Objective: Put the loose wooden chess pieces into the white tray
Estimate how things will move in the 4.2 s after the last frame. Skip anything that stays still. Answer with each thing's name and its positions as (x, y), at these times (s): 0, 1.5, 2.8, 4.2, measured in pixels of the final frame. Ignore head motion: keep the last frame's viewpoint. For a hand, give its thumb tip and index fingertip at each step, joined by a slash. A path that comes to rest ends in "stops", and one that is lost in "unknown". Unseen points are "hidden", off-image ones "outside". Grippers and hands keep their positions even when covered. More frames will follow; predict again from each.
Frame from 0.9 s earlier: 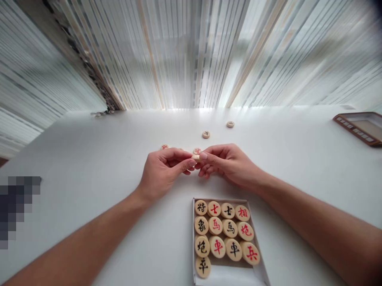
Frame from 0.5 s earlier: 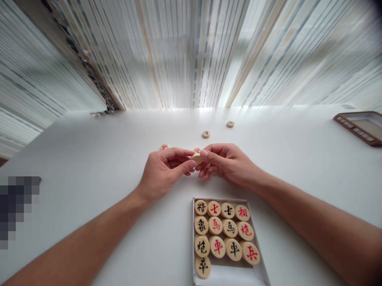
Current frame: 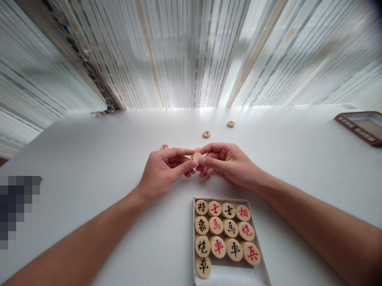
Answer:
wooden chess piece with black character: (197, 158) (199, 161) (198, 161) (230, 246)
left hand: (202, 167)/(197, 154) (204, 169)/(202, 155) (198, 164)/(191, 154) (195, 159)/(197, 160)
right hand: (197, 163)/(196, 159) (198, 172)/(197, 165) (194, 171)/(193, 159) (234, 263)/(225, 261)

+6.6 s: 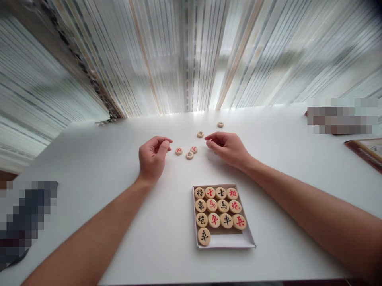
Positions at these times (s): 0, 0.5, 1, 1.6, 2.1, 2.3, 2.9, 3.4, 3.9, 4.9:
wooden chess piece with red character: (178, 151) (178, 151) (178, 151) (178, 151) (178, 151) (178, 151) (178, 151) (178, 150) (196, 158) (199, 159)
left hand: (168, 142)/(172, 143) (178, 148)/(181, 148) (163, 140)/(165, 136) (158, 143)/(161, 137) (168, 149)/(166, 146) (168, 149)/(168, 147) (169, 151)/(170, 145) (180, 154)/(178, 149) (195, 163)/(199, 157) (200, 160)/(199, 155)
right hand: (207, 143)/(204, 142) (209, 150)/(204, 148) (208, 149)/(204, 147) (208, 149)/(203, 149) (207, 150)/(203, 149) (205, 155)/(196, 148) (205, 156)/(196, 148) (204, 156)/(196, 149) (197, 157)/(194, 156) (196, 160)/(196, 159)

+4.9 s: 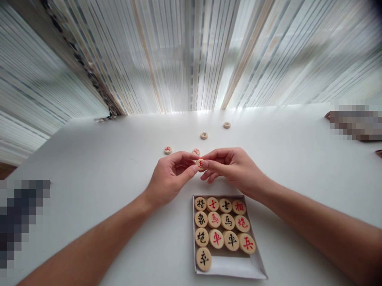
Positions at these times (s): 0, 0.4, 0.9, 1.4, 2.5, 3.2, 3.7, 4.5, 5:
left hand: (202, 167)/(202, 161) (205, 169)/(205, 160) (206, 172)/(203, 159) (207, 172)/(203, 161) (208, 174)/(206, 159) (203, 167)/(200, 155) (202, 167)/(199, 158) (202, 166)/(201, 160) (205, 170)/(200, 156)
right hand: (197, 167)/(198, 165) (199, 173)/(202, 166) (200, 172)/(198, 165) (200, 177)/(197, 166) (200, 172)/(198, 164) (202, 165)/(197, 155) (199, 175)/(194, 158) (200, 170)/(199, 156) (203, 160)/(198, 160)

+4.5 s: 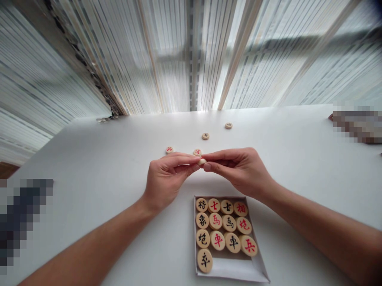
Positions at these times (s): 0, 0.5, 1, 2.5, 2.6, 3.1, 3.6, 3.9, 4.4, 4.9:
wooden chess piece with red character: (202, 162) (204, 163) (201, 160) (204, 167) (203, 165) (206, 168) (203, 167) (201, 169) (206, 176) (218, 187)
left hand: (204, 167)/(203, 161) (207, 171)/(202, 157) (205, 162)/(205, 154) (210, 179)/(209, 161) (211, 178)/(210, 159) (209, 183)/(210, 163) (210, 178)/(207, 163) (201, 172)/(204, 167) (202, 179)/(205, 180) (199, 180)/(206, 181)
right hand: (201, 171)/(200, 157) (205, 161)/(199, 160) (206, 159)/(200, 156) (203, 164)/(206, 175) (203, 164)/(203, 173) (200, 177)/(207, 178) (203, 181)/(197, 171) (201, 183)/(195, 164) (201, 189)/(198, 180) (216, 200)/(217, 193)

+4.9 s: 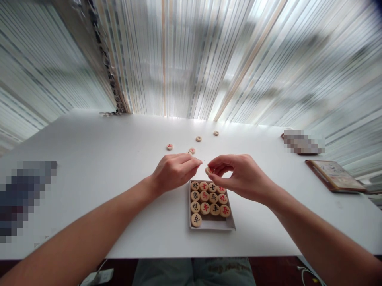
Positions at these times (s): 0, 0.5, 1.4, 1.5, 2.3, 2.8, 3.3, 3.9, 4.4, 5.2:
wooden chess piece with red character: (209, 171) (222, 205) (208, 221) stops
left hand: (196, 166)/(201, 167) (194, 164)/(200, 164) (194, 165)/(200, 166) (194, 165)/(200, 165) (179, 143)/(184, 142) (172, 139)/(174, 138) (173, 141)/(174, 139) (188, 149)/(189, 152) (197, 152)/(196, 158) (195, 152)/(196, 153)
right hand: (208, 177)/(208, 174) (222, 211)/(218, 210) (216, 227)/(209, 226) (218, 229)/(207, 228) (221, 196)/(214, 199) (204, 149)/(193, 141) (196, 157)/(197, 152) (196, 158)/(200, 156) (193, 158)/(193, 156) (195, 155)/(192, 150)

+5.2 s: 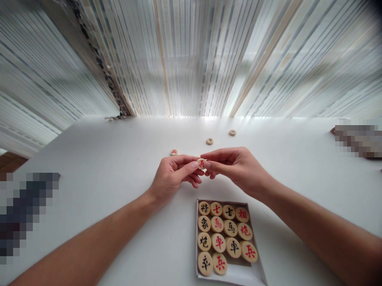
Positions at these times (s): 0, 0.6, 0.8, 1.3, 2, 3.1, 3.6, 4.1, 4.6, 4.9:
left hand: (202, 164)/(204, 163) (208, 168)/(210, 165) (208, 168)/(208, 166) (206, 165)/(206, 167) (211, 171)/(208, 170) (205, 165)/(203, 160) (207, 168)/(202, 156) (207, 167)/(204, 156) (203, 162)/(204, 156) (203, 160)/(204, 158)
right hand: (201, 169)/(198, 159) (199, 172)/(203, 166) (201, 166)/(201, 165) (199, 180)/(199, 163) (201, 169)/(201, 170) (202, 169)/(201, 157) (204, 164)/(199, 155) (202, 167)/(197, 155) (204, 163)/(199, 157) (202, 165)/(202, 163)

